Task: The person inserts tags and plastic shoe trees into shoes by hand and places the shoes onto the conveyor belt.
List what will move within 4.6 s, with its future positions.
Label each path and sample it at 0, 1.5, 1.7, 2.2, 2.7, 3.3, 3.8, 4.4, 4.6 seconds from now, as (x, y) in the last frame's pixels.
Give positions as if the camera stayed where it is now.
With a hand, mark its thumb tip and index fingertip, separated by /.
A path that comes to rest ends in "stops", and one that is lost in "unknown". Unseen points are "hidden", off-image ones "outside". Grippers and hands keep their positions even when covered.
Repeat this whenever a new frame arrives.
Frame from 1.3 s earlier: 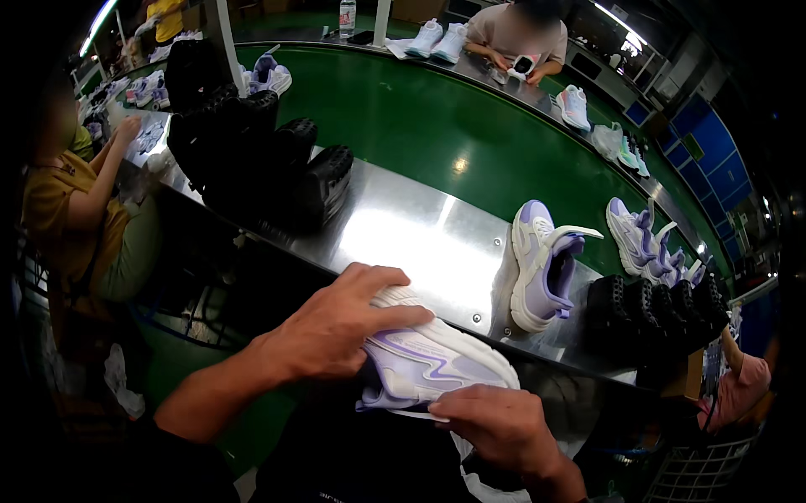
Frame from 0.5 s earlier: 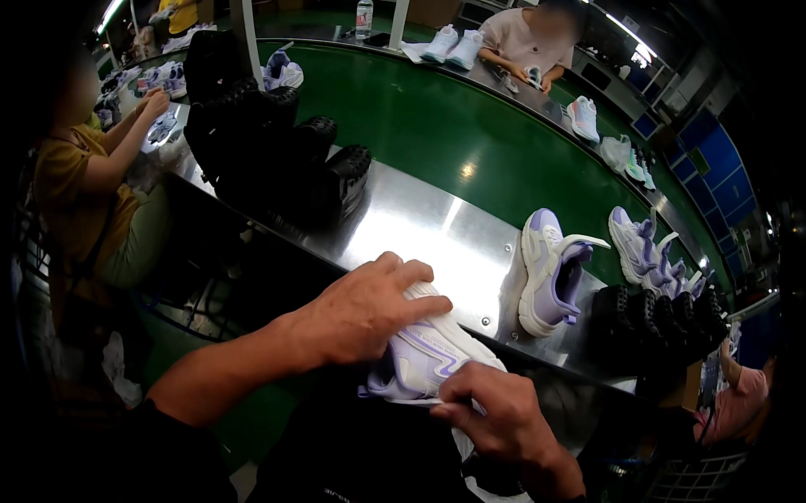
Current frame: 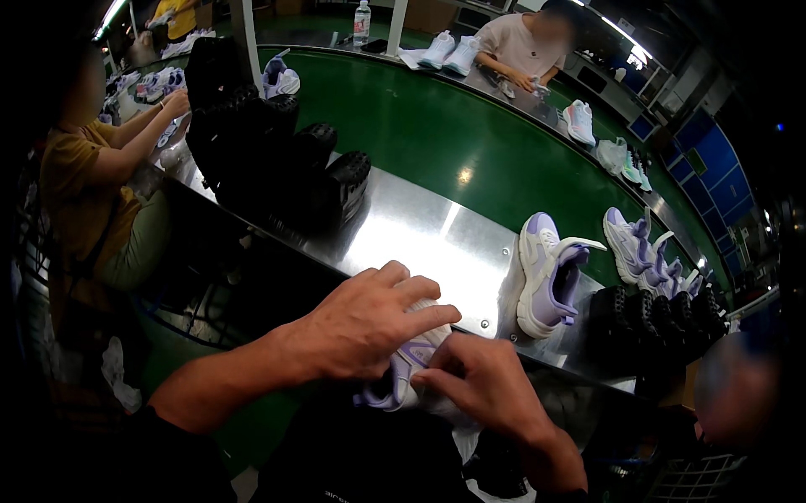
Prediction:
white and purple sneaker: (416, 358) (435, 258) (434, 257) (445, 232) stops
white and purple sneaker: (548, 277) (548, 277) (548, 277) (530, 275) (509, 273) (500, 263) (498, 266) (509, 266) (505, 269)
left hand: (391, 341)/(450, 313) (423, 257)/(426, 249) (418, 264)/(419, 257) (435, 298)/(446, 282) (524, 285)/(510, 279) (494, 274)/(476, 268) (499, 276)/(475, 272) (489, 261)/(485, 270) (487, 264)/(483, 273)
right hand: (424, 376)/(436, 370) (446, 274)/(464, 254) (453, 273)/(466, 259) (546, 286)/(550, 288) (529, 273)/(528, 252) (481, 282)/(497, 295) (546, 260)/(534, 271) (517, 275)/(506, 290) (508, 283)/(499, 297)

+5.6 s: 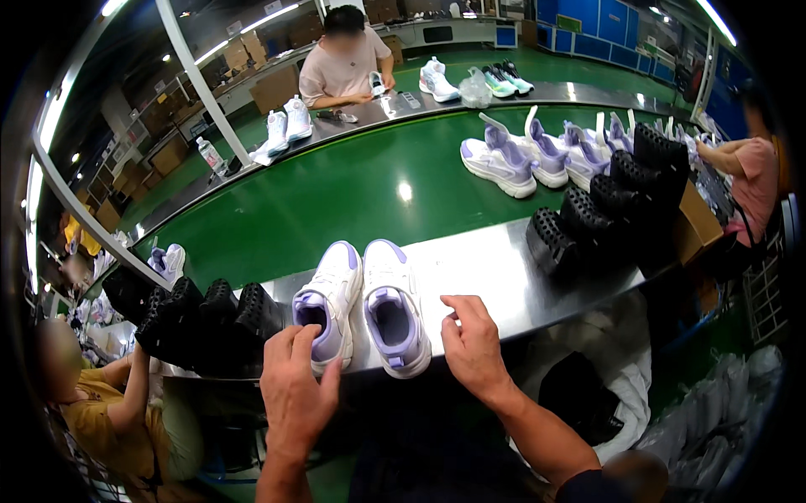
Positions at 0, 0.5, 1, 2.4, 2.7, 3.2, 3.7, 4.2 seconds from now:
white and purple sneaker: (327, 302) (327, 304) (339, 300) (277, 246) stops
white and purple sneaker: (393, 307) (380, 314) (386, 300) (308, 233) stops
white and purple sneaker: (497, 165) (497, 165) (497, 165) (490, 172) (444, 185) (354, 314) (348, 323) (348, 323)
white and purple sneaker: (543, 157) (543, 157) (543, 157) (534, 165) (494, 185) (413, 288) (428, 300) (450, 305)
black plastic shoe tree: hidden hidden hidden hidden hidden (618, 174) (621, 185) (462, 292)
left hand: (324, 357)/(314, 329) (374, 375)/(370, 361) (378, 363)/(378, 356) (403, 323)/(381, 298) (403, 322)/(380, 295) (367, 333)/(356, 316) (411, 261)/(397, 242) (432, 260)/(423, 262)
right hand: (441, 326)/(442, 303) (420, 340)/(414, 310) (385, 312)/(382, 294) (512, 162)/(528, 159) (472, 177)/(480, 174) (490, 243)/(493, 228) (617, 205)/(638, 198) (497, 289)/(531, 291)

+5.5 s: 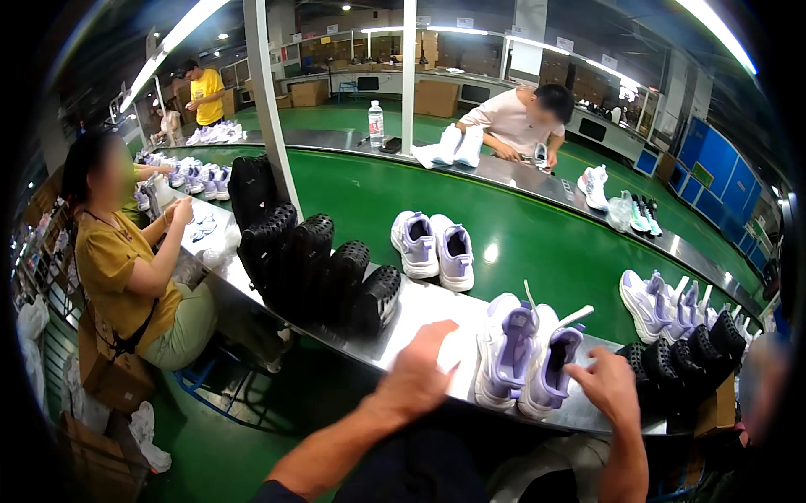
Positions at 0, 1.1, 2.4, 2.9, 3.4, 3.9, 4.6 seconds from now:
white and purple sneaker: (505, 352) (505, 352) (478, 333) (475, 326) (469, 267) (433, 227) (433, 227)
white and purple sneaker: (550, 365) (544, 310) (544, 310) (544, 310) (513, 279) (480, 237) (480, 237)
white and purple sneaker: (647, 306) (647, 306) (647, 306) (647, 306) (647, 306) (647, 306) (571, 270)
white and purple sneaker: (678, 313) (678, 313) (678, 313) (678, 313) (678, 313) (678, 313) (599, 293)
black plastic shoe tree: hidden (458, 385) (483, 329) (476, 322) hidden hidden hidden
left hand: (471, 359)/(456, 335) (465, 333)/(468, 327) (471, 345)/(458, 298) (462, 355)/(465, 319) (490, 323)/(479, 308) (476, 341)/(481, 318) (483, 349)/(481, 320)
right hand: (573, 370)/(591, 359) (448, 423)/(495, 392) (488, 342)/(511, 325) (496, 321)/(522, 304) (504, 370)/(526, 364) (503, 360)/(530, 351) (586, 280)/(596, 282)

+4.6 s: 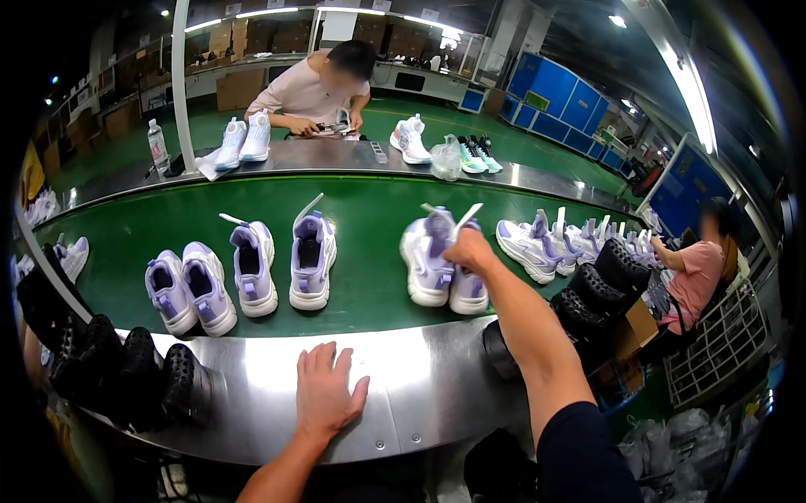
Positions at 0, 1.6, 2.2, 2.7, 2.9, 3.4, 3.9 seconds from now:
white and purple sneaker: (427, 259) (372, 442) stops
white and purple sneaker: (469, 274) (449, 411) (467, 405) (461, 372) (470, 370) (444, 390) (444, 390)
black plastic shoe tree: hidden (470, 393) (468, 358) (454, 349) (467, 351) hidden hidden
black plastic shoe tree: hidden hidden hidden hidden hidden (118, 392) (124, 425)
left hand: (364, 383)/(347, 355) (439, 350)/(432, 345) (466, 345)/(462, 339) (441, 368)/(414, 336) (456, 434)/(431, 404) (227, 427)/(212, 417) (180, 459)/(130, 453)
right hand: (446, 257)/(457, 254) (487, 380)/(515, 389) (467, 386)/(492, 373) (470, 359)/(478, 349) (473, 361)/(482, 347) (483, 389)/(489, 368) (425, 447)/(415, 402)

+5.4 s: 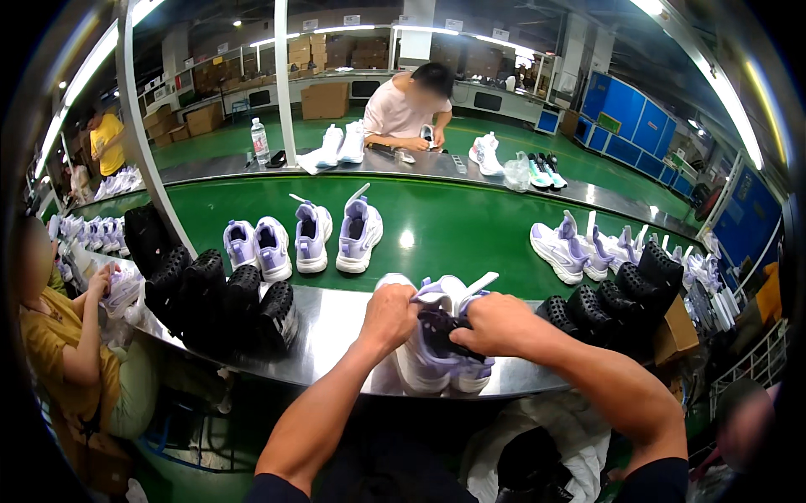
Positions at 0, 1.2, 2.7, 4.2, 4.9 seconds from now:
white and purple sneaker: (413, 342) (417, 344) (408, 369) (403, 446) (396, 411)
black plastic shoe tree: (443, 334) (425, 337) hidden hidden hidden
left hand: (424, 303)/(414, 301) (411, 331)/(401, 310) (420, 364)/(418, 359) (360, 454)/(399, 419) (354, 435)/(349, 398)
right hand: (458, 338)/(478, 335) (431, 338)/(445, 320) (460, 316)/(452, 309) (427, 472)/(431, 465) (430, 407)/(442, 401)

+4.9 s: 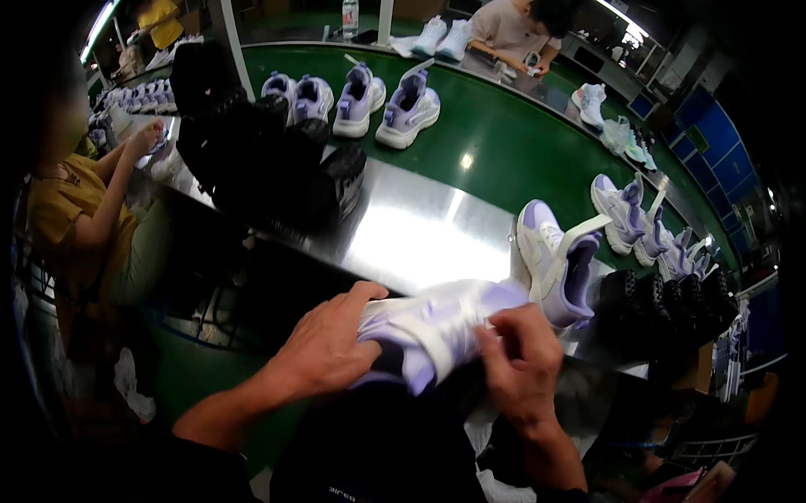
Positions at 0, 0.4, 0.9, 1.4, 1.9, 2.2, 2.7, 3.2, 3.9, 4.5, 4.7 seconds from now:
white and purple sneaker: (435, 329) (427, 242) (437, 233) (437, 233) (437, 233) (437, 233) (437, 233) (437, 233) (437, 233) (433, 235) (450, 239)
white and purple sneaker: (557, 265) (557, 265) (557, 265) (538, 282) (559, 279) (566, 275) (560, 276) (546, 284) (541, 275) (529, 270) (516, 266)
left hand: (375, 345)/(382, 297) (427, 250)/(405, 227) (463, 310)/(472, 293) (522, 266)/(501, 259) (546, 280)/(562, 267) (542, 302)/(550, 293) (534, 286)/(535, 283) (523, 281)/(502, 275) (516, 260)/(494, 265) (421, 299)/(439, 280) (452, 301)/(480, 285)
right hand: (476, 338)/(491, 335) (446, 273)/(468, 267) (574, 301)/(582, 298) (550, 278)/(567, 252) (537, 290)/(559, 293) (528, 296)/(529, 309) (515, 281)/(514, 299) (573, 277)/(562, 283) (528, 275)/(518, 289) (522, 280)/(533, 270) (512, 272)/(523, 260)

